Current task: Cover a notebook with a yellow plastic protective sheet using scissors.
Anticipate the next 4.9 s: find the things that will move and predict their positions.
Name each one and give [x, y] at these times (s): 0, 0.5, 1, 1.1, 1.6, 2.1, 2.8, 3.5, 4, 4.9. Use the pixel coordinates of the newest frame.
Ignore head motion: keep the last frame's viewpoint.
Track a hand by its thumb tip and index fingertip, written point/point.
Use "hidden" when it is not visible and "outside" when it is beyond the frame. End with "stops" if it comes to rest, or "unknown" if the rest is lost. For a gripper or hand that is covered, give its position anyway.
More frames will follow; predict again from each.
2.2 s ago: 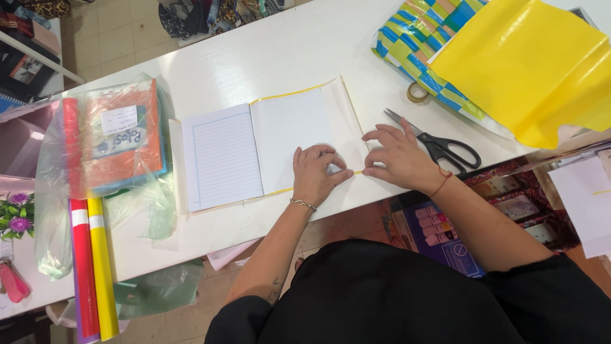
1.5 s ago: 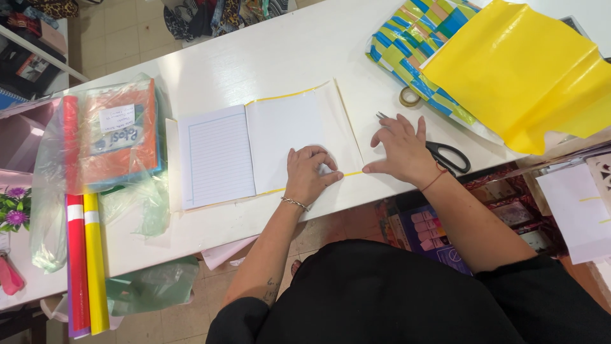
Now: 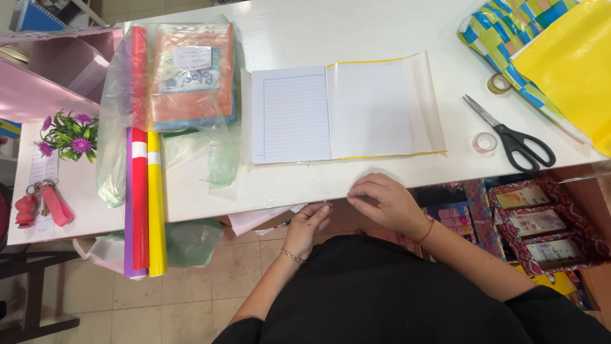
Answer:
small piece of clear tape: hidden hidden [343, 223] [346, 230] [349, 241] [344, 212] [398, 154] [387, 154] stops
left hand: [328, 209]/[329, 203] [328, 204]/[327, 202] [342, 227]/[343, 221] [344, 232]/[346, 227] [341, 243]/[346, 244] [336, 221]/[335, 213] [380, 158]/[386, 127] [375, 145]/[383, 128] [378, 150]/[382, 127] [382, 158]/[381, 128]
right hand: [349, 200]/[347, 195] [348, 208]/[347, 204] [352, 224]/[337, 185] [355, 240]/[331, 205] [352, 252]/[325, 221] [351, 214]/[349, 208] [402, 158]/[401, 154] [392, 153]/[391, 151] stops

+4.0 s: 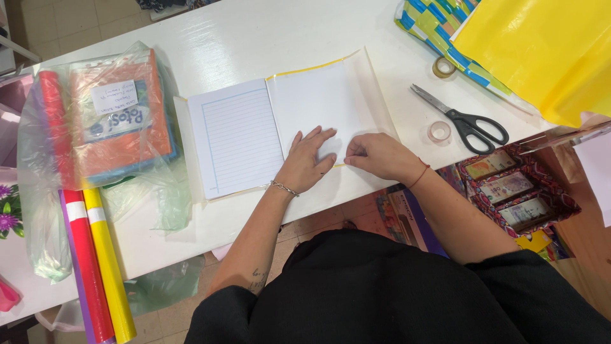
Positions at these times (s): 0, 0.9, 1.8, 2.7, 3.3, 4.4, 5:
left hand: [335, 158]/[336, 133] [341, 165]/[335, 133] [340, 164]/[334, 136] [339, 165]/[334, 140] [340, 164]/[334, 139] [296, 169]/[292, 143] [279, 180]/[277, 159]
right hand: [349, 160]/[349, 157] [349, 161]/[350, 157] [348, 162]/[350, 157] [352, 156]/[354, 144] [353, 160]/[354, 147] [349, 161]/[354, 150] [294, 182]/[291, 168]

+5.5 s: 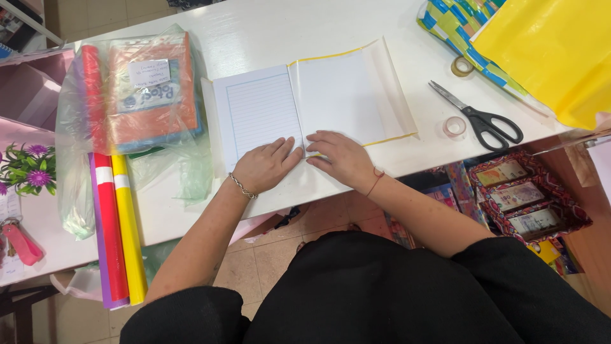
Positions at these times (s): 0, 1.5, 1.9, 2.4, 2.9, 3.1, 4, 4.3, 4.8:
small piece of clear tape: hidden hidden hidden hidden hidden hidden [336, 211] [332, 229] [329, 153]
left hand: [289, 158]/[298, 149] [294, 160]/[296, 153] [299, 161]/[295, 139] [297, 164]/[304, 144] [307, 175]/[302, 152] [288, 190]/[295, 187] [334, 219]/[337, 219] [331, 235]/[333, 235] [288, 170]/[287, 149]
right hand: [310, 162]/[309, 151] [306, 156]/[310, 154] [308, 156]/[311, 153] [307, 150]/[309, 146] [310, 152]/[310, 144] [320, 150]/[315, 144] [354, 189]/[345, 179] [337, 239]/[325, 223] [332, 154]/[336, 149]

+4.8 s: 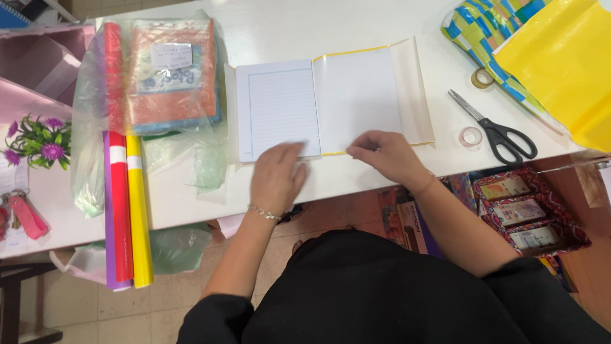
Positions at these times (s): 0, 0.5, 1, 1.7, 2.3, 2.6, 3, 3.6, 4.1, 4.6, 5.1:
small piece of clear tape: [346, 151] [325, 152] [326, 152] [326, 153] [326, 152] [326, 152] [326, 152] hidden hidden hidden hidden
left hand: [303, 164]/[304, 143] [317, 165]/[313, 141] [319, 165]/[315, 156] [319, 166]/[318, 155] [319, 165]/[324, 150] [318, 164]/[325, 152] [323, 161]/[323, 154] [321, 162]/[322, 153] [271, 183]/[271, 169] [265, 222]/[259, 209] [305, 233]/[308, 231]
right hand: [349, 152]/[353, 148] [329, 151]/[332, 152] [333, 151]/[335, 151] [332, 151]/[334, 151] [331, 150]/[333, 150] [330, 151]/[333, 150] [330, 152]/[336, 151] [337, 149]/[353, 139] [329, 179]/[329, 168] [303, 235]/[301, 228] [318, 237]/[307, 200]

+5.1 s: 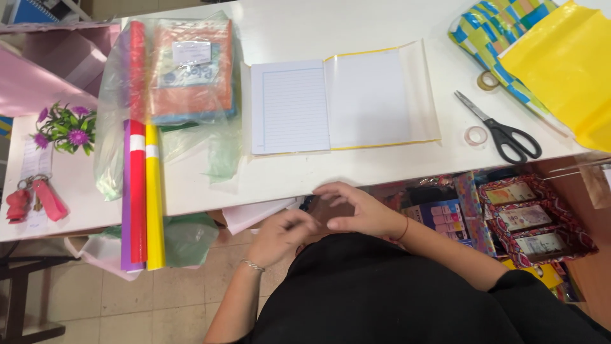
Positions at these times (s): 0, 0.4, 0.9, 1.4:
small piece of clear tape: [320, 225] [370, 216] [404, 190] [402, 171]
left hand: [314, 223]/[316, 221] [368, 218]/[371, 219] [401, 195]/[398, 194] [398, 172]/[394, 175]
right hand: [326, 226]/[316, 191] [373, 218]/[362, 207] [413, 193]/[410, 192] [407, 175]/[402, 140]

